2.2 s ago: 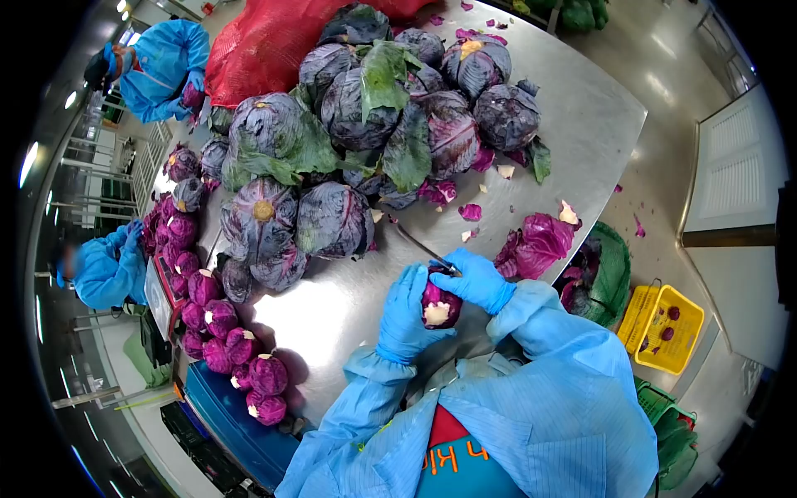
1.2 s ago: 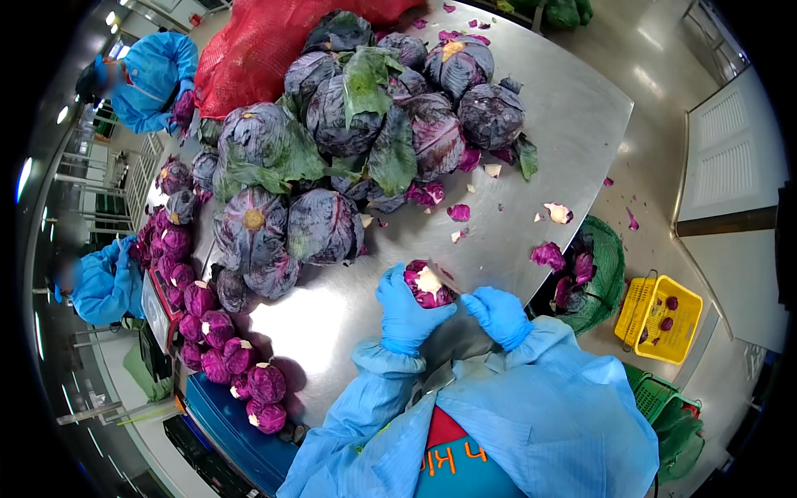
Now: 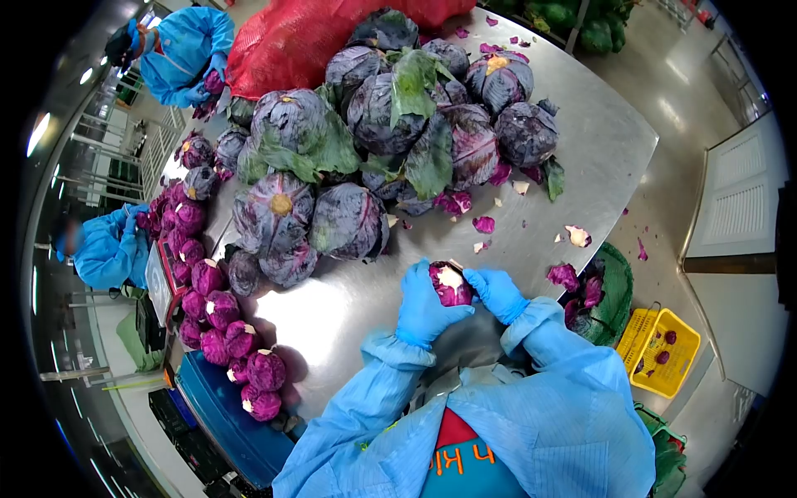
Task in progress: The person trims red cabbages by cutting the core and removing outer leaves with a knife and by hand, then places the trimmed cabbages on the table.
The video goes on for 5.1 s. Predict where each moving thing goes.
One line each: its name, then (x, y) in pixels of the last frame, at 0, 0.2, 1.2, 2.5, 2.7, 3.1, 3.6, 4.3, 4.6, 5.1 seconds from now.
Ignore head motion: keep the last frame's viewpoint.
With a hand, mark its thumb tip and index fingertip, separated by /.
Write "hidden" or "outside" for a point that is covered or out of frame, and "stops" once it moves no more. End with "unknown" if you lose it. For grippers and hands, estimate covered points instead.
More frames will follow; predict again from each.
trimmed red cabbage: (448, 285) (449, 286) (418, 319) (407, 325) (410, 320) (404, 314) (411, 324) (414, 325) (397, 335) (398, 341)
curved knife: (461, 269) (469, 280) (588, 247) (507, 252) (437, 287) (413, 287) (482, 204) (413, 291) (507, 226) (406, 324)
left hand: (470, 307)/(438, 269) (469, 306)/(440, 269) (435, 354)/(396, 303) (400, 343)/(404, 292) (403, 326)/(395, 280) (408, 311)/(387, 286) (420, 347)/(401, 297) (420, 352)/(407, 294) (406, 364)/(383, 312) (413, 358)/(383, 323)
right hand: (464, 273)/(469, 287) (464, 290)/(477, 287) (574, 264)/(583, 250) (509, 277)/(515, 252) (429, 308)/(423, 286) (426, 303)/(418, 281) (484, 223)/(494, 218) (431, 294)/(421, 283) (506, 250)/(515, 226) (412, 343)/(405, 318)

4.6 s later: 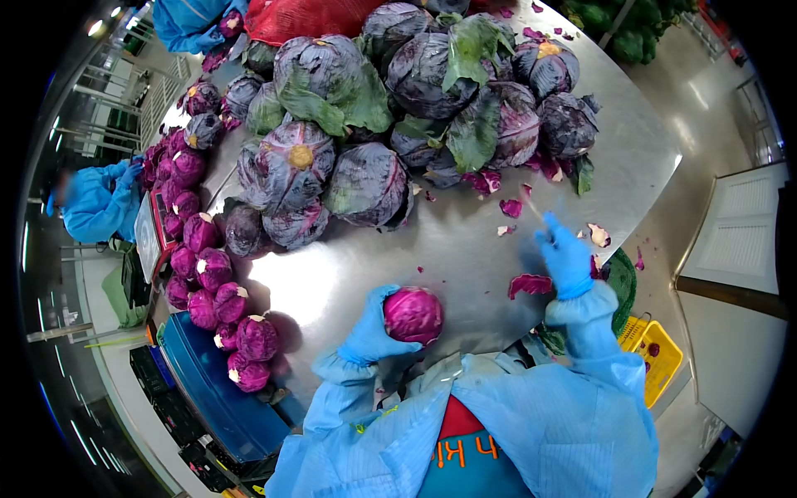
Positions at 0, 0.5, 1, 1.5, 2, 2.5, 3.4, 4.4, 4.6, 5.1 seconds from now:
trimmed red cabbage: (412, 315) (412, 321) (419, 327) (443, 313) (453, 307) (445, 284) (479, 276) (484, 277) (481, 289) (478, 281)
curved knife: (538, 214) (423, 304) (450, 267) (478, 282) (508, 297) (535, 234) (491, 278) (506, 263) (485, 261) (482, 262)
left hand: (419, 347)/(399, 289) (427, 341)/(396, 300) (431, 352)/(404, 295) (449, 312)/(446, 290) (454, 297)/(453, 288) (456, 315)/(433, 254) (498, 302)/(456, 249) (502, 302)/(462, 252) (503, 309)/(468, 263) (503, 297)/(481, 256)
right hand: (534, 238)/(545, 215) (428, 325)/(422, 297) (458, 288)/(460, 280) (475, 324)/(472, 285) (496, 301)/(499, 292) (545, 262)/(542, 235) (500, 288)/(504, 300) (500, 269)/(499, 252) (496, 287)/(498, 263) (493, 293)/(498, 278)

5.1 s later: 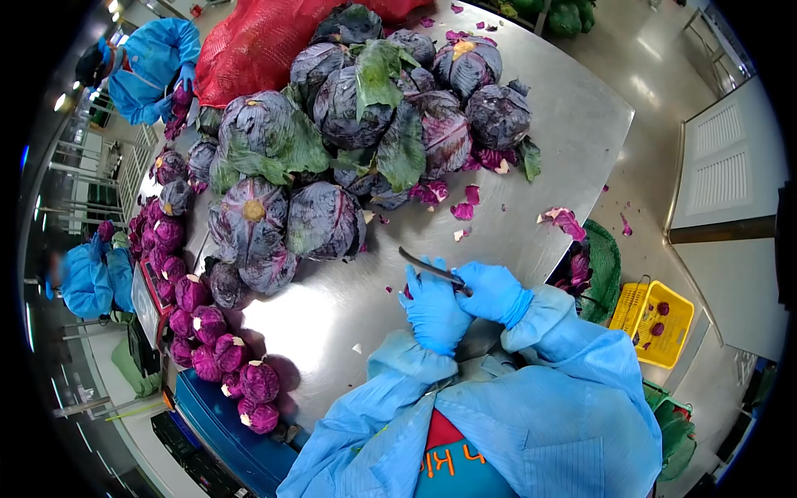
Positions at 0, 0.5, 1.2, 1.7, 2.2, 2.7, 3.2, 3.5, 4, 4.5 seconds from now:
trimmed red cabbage: (438, 289) (443, 287) (423, 298) (427, 292) (414, 304) (420, 299) (427, 301) (440, 294) (420, 313) (410, 306)
curved knife: (437, 270) (457, 256) (467, 261) (429, 262) (466, 228) (417, 293) (471, 258) (437, 264) (512, 237) (434, 280)
torn purple cabbage leaf: hidden hidden hidden hidden hidden hidden hidden hidden (496, 243) (513, 249)
left hand: (468, 298)/(436, 265) (470, 301)/(445, 261) (442, 317)/(412, 269) (444, 314)/(410, 264) (435, 326)/(408, 278) (434, 321)/(405, 271) (449, 319)/(406, 280) (466, 308)/(420, 261) (437, 335)/(412, 291) (426, 321)/(391, 285)
right hand: (453, 297)/(457, 281) (459, 291)/(467, 280) (461, 276)/(462, 252) (428, 282)/(421, 267) (469, 251)/(472, 236) (438, 287)/(427, 273) (454, 281)/(464, 262) (442, 301)/(440, 277) (505, 243)/(512, 237) (420, 305)/(423, 277)

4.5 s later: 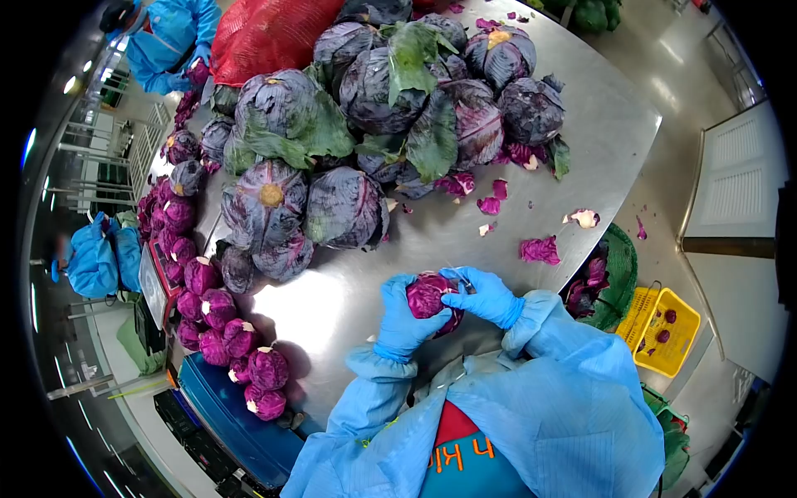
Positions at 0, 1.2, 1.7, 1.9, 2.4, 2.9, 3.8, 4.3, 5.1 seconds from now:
trimmed red cabbage: (432, 301) (436, 300) (435, 295) (435, 293) (437, 294) (419, 319) (423, 303) (406, 308) (422, 297)
curved knife: (458, 276) (464, 261) (442, 264) (441, 253) (441, 251) (553, 218) (441, 301) (530, 240) (570, 219)
torn purple cabbage leaf: (539, 250) (539, 250) (539, 250) (539, 250) (539, 250) (598, 240) hidden hidden hidden
left hand: (447, 318)/(413, 279) (453, 321)/(411, 273) (452, 303)/(406, 269) (451, 297)/(407, 269) (455, 301)/(408, 271) (430, 343)/(391, 293) (432, 320)/(392, 275) (383, 314)/(400, 287) (413, 299)/(372, 283)
right hand: (443, 302)/(446, 271) (462, 304)/(466, 266) (447, 287)/(448, 265) (445, 278)/(452, 268) (449, 280)/(460, 275) (552, 237)/(559, 223) (457, 321)/(446, 302) (531, 251)/(528, 231) (550, 238)/(555, 222)

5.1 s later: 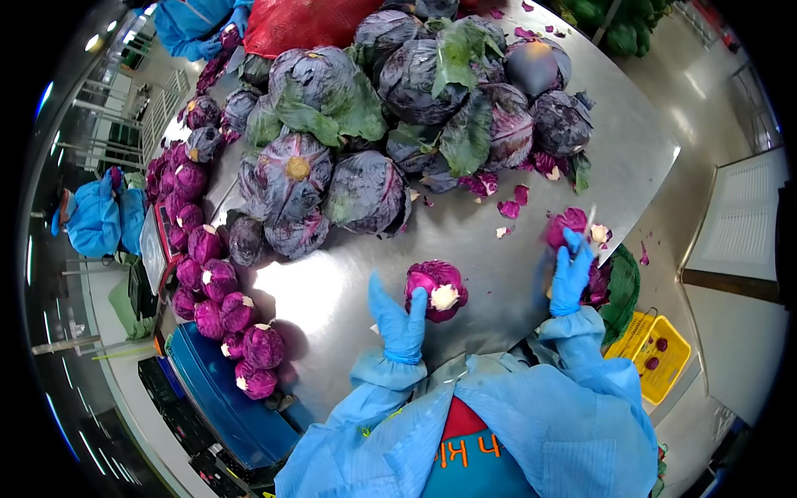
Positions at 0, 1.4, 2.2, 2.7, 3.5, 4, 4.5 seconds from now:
trimmed red cabbage: (435, 290) (435, 284) (405, 264) (399, 315) (408, 328) (380, 322) (222, 363)
curved knife: (585, 233) (479, 249) (526, 240) (473, 277) (434, 297) (447, 282) (417, 306)
left hand: (426, 291)/(386, 271) (399, 281)/(425, 260) (359, 269)/(405, 244) (404, 372)/(371, 264) (438, 351)/(367, 308) (391, 332)/(359, 301) (229, 360)/(205, 372)
right hand: (564, 249)/(571, 234) (470, 285)/(473, 276) (509, 261)/(507, 242) (481, 296)/(479, 276) (426, 330)/(424, 320) (446, 312)/(447, 302) (419, 317)/(414, 306)

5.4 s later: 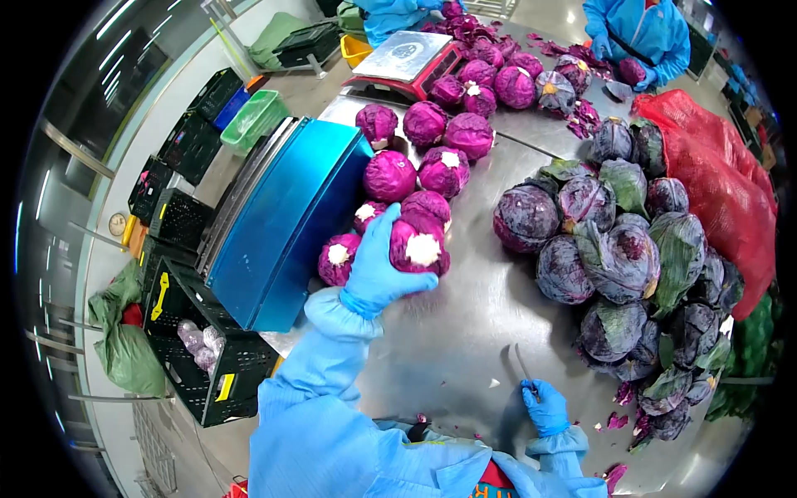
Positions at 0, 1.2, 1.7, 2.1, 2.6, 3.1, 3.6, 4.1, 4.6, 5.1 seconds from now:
trimmed red cabbage: (418, 245) (519, 158) (506, 164) stops
small trimmed red cabbage: (370, 218) (370, 218) (370, 218) (369, 216) (481, 324) (601, 410) (585, 429) (552, 442) (567, 424) (571, 435)
curved knife: (524, 372) (550, 365) (552, 365) (551, 364) (573, 357) (625, 416) (591, 442) (579, 439) (568, 440) (589, 416)
left hand: (431, 283)/(394, 209) (521, 169)/(526, 133) (386, 189)/(367, 184) (378, 217)/(367, 198) (432, 279)/(516, 294) (590, 429)/(604, 375) (581, 449)/(592, 400) (545, 456)/(553, 421) (558, 446)/(573, 406) (559, 449)/(585, 418)
right hand: (524, 389)/(531, 384) (540, 378)/(536, 379) (541, 377)/(536, 378) (541, 377)/(535, 378) (554, 375)/(560, 360) (593, 434)/(622, 402) (576, 452)/(579, 437) (566, 443)/(561, 437) (567, 455)/(566, 458) (588, 427)/(575, 436)

